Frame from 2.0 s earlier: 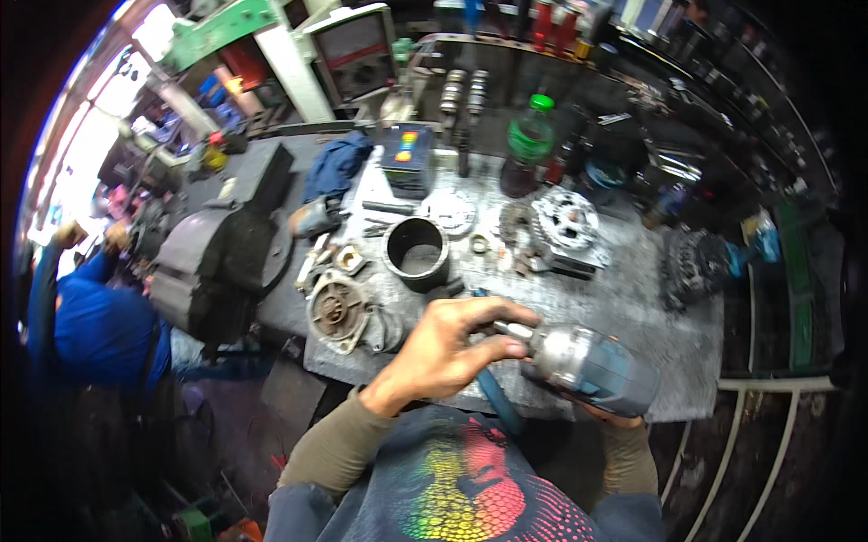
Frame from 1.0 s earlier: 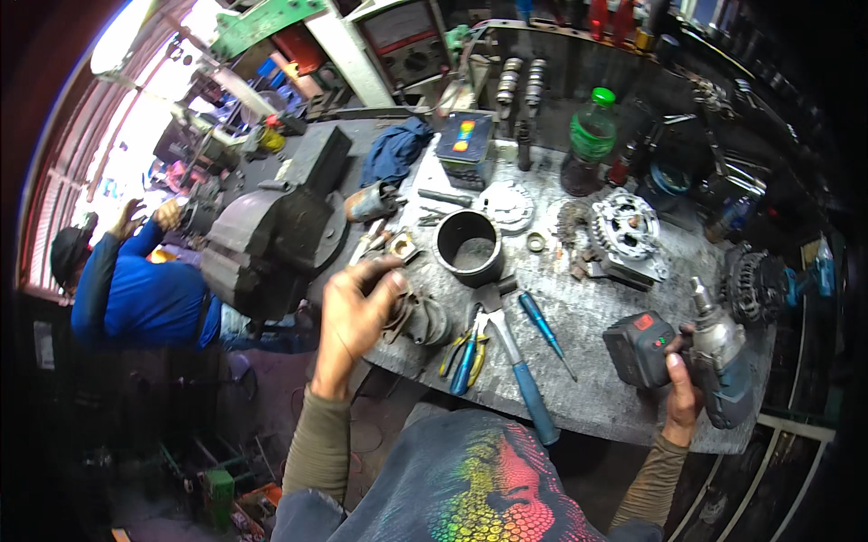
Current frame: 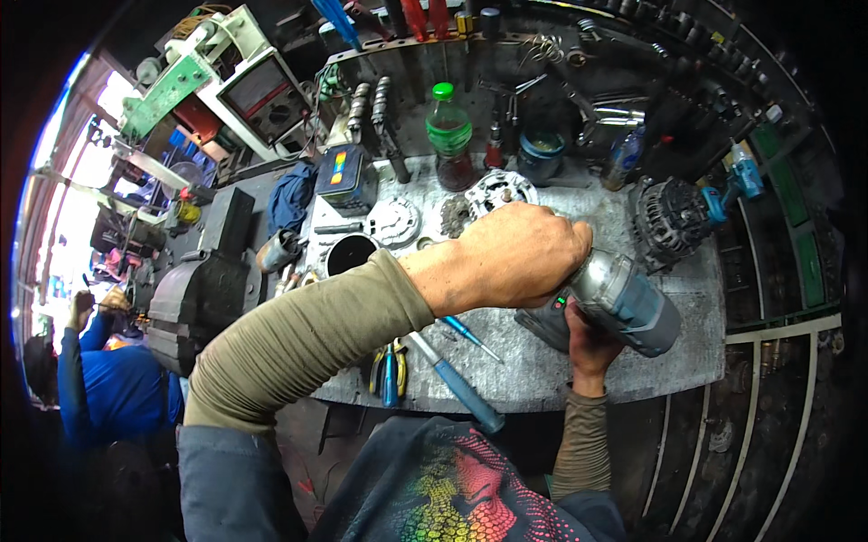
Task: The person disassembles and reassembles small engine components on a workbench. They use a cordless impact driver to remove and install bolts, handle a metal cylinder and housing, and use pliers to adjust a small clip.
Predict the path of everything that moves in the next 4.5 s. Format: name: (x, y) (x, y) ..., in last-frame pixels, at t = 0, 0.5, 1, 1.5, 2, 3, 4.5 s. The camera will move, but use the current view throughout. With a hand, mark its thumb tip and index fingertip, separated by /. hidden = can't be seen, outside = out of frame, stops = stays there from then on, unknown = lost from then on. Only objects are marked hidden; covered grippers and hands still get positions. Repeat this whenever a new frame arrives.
cordless impact driver: (610, 301) (591, 284) (586, 281) (597, 288) (615, 282) (582, 301) (599, 276)
yellow-handled long-nose pliers: (389, 363) (389, 363) (389, 363) hidden hidden (410, 390) (584, 400)
blue-handled hammer: (454, 379) (454, 379) (454, 379) (454, 379) (446, 374) (430, 359) (430, 359)
left hand: (550, 272)/(559, 246) (532, 244)/(525, 238) (530, 248)/(526, 236) (537, 249)/(533, 245) (567, 307)/(538, 276) (379, 399)/(373, 375) (638, 298)/(630, 237)
right hand: (570, 303)/(593, 279) (549, 301)/(571, 277) (549, 301)/(558, 279) (557, 307)/(568, 276) (470, 392)/(476, 387) (426, 397)/(427, 406) (569, 449)/(581, 433)

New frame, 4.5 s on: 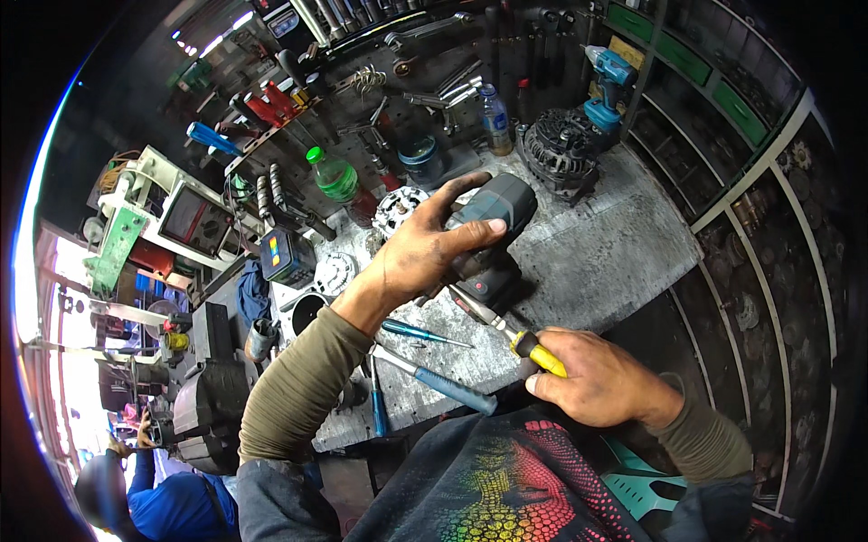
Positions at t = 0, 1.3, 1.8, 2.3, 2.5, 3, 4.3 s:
cordless impact driver: (494, 230) (500, 203) (484, 202) (496, 198) (507, 196) (511, 192) (480, 230)
yellow-handled long-nose pliers: (513, 336) (493, 331) hidden hidden hidden hidden (546, 404)
left hand: (504, 226)/(491, 183) (485, 276)/(443, 224) (470, 254)/(456, 224) (472, 256)/(456, 225) (480, 257)/(465, 224) (512, 229)/(467, 181) (506, 213)/(442, 173)
right hand: (529, 387)/(537, 369) (574, 342)/(550, 331) (562, 343)/(552, 337) (549, 355)/(540, 342) (572, 339)/(552, 331) (555, 349)/(556, 342) (539, 438)/(512, 430)

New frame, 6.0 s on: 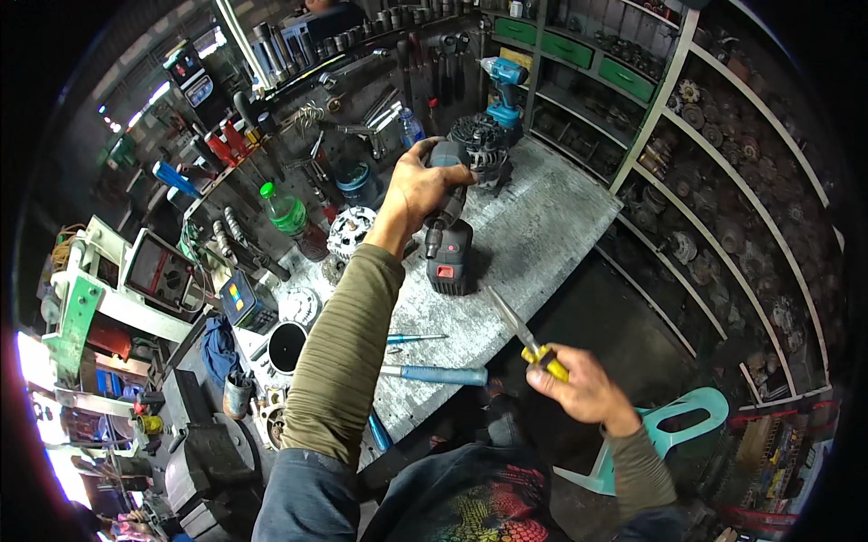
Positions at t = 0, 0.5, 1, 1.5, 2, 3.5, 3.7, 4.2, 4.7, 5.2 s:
yellow-handled long-nose pliers: (529, 339) (498, 239) (478, 221) (500, 297) hidden hidden hidden hidden (469, 290) (469, 290)
short steel socket adapter: (433, 244) (414, 272) (388, 311) hidden hidden (342, 540) (347, 537) outside outside (519, 511)
left hand: (471, 176)/(444, 147) (467, 182)/(440, 159) (472, 198)/(460, 160) (493, 181)/(481, 171) (428, 266)/(397, 259) outside outside outside outside (531, 514)/(505, 506)
right hand: (527, 379)/(533, 371) (521, 280)/(526, 265) (526, 247)/(506, 244) (518, 310)/(499, 296) (482, 291)/(466, 278) (350, 539)/(340, 537) (352, 536)/(345, 534) outside outside (537, 507)/(506, 493)

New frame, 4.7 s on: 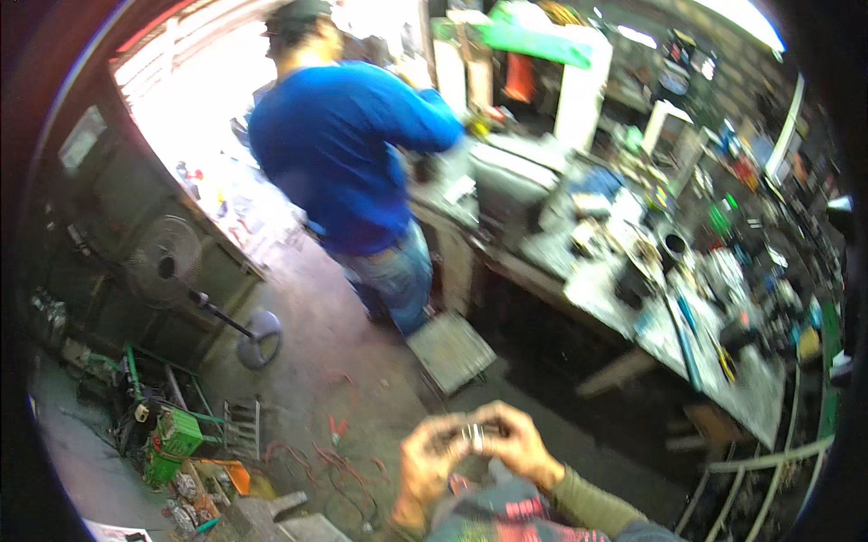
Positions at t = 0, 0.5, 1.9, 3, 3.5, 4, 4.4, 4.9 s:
cordless impact driver: (753, 325) (753, 325) (766, 329) (751, 327) (746, 330) (749, 325) (750, 320) (811, 290)
short steel socket adapter: (473, 436) (738, 400) (761, 292) (763, 290) (767, 290) (767, 290) (751, 277) (810, 256)
left hand: (472, 442)/(464, 420) (735, 411)/(734, 391) (758, 288)/(754, 291) (764, 282)/(755, 297) (768, 285)/(753, 294) (762, 300)/(765, 287) (749, 282)/(749, 272) (807, 254)/(800, 255)
right hand: (475, 445)/(473, 423) (733, 415)/(731, 393) (759, 335)/(759, 320) (746, 338)/(745, 327) (740, 339)/(738, 334) (741, 337)/(738, 331) (755, 332)/(757, 316) (809, 262)/(813, 247)

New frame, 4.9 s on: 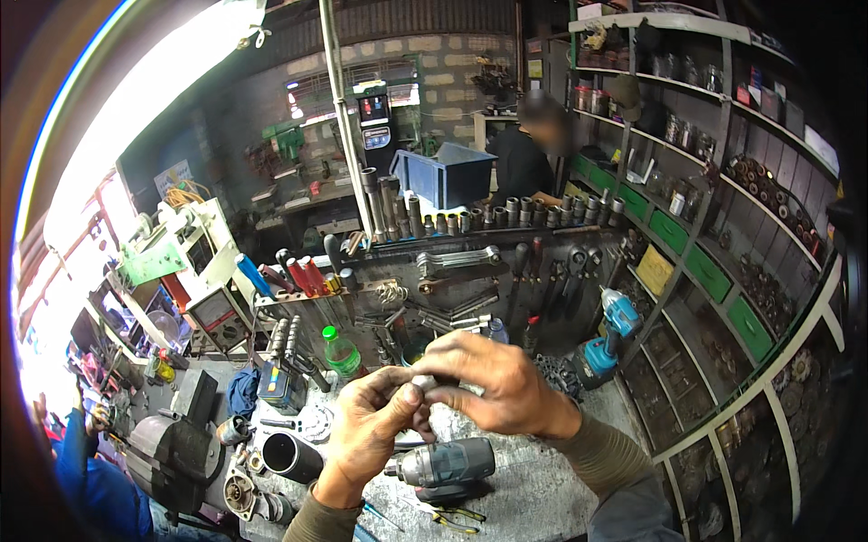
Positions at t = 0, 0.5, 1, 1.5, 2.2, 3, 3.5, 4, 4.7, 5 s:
short steel socket adapter: (422, 385) (459, 185) (482, 192) (480, 196) hidden hidden hidden hidden hidden hidden
dark steel socket: hidden hidden hidden hidden (634, 183) (542, 427) outside outside (409, 530) (406, 535)
left hand: (414, 387)/(425, 373) (456, 441)/(446, 415) (457, 447)/(452, 425) (457, 447)/(453, 429) (445, 447)/(448, 435) (409, 480)/(393, 465) (361, 525)/(355, 516) (372, 511)/(367, 504) (337, 259)/(329, 251) (369, 225)/(361, 221)
right hand: (435, 392)/(421, 358) (457, 198)/(461, 184) (479, 205)/(482, 197) (482, 206)/(482, 198) (627, 185)/(628, 179) unknown

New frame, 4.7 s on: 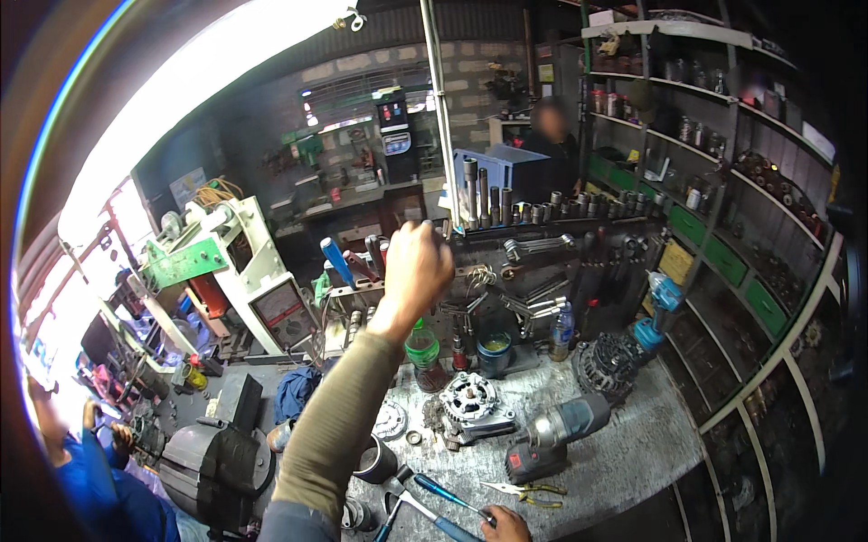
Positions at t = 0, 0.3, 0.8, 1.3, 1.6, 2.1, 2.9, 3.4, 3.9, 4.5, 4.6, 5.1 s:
dark steel socket: (488, 518) (486, 523) (486, 522) (406, 508) (341, 488) (199, 473) (193, 471) (189, 470) (183, 468) (356, 505) (439, 507) (454, 477)
left hand: (439, 242)/(430, 235) (452, 215)/(442, 212) (455, 207)/(437, 206) (260, 324)/(257, 313) (165, 457)/(162, 448) (174, 494)/(166, 488) (176, 490)/(169, 483) (176, 489)/(168, 481) (174, 487)/(168, 480) (172, 484)/(167, 477) (207, 488)/(201, 479) (277, 504)/(270, 495)
right hand: (485, 523)/(484, 512) (486, 528)/(485, 520) (484, 526)/(485, 517) (463, 492)/(468, 476) (339, 496)/(335, 478) (203, 479)/(194, 465) (186, 476)/(172, 461) (195, 477)/(182, 461) (190, 475)/(175, 458) (353, 510)/(356, 489) (432, 505)/(440, 484) (461, 484)/(457, 470)

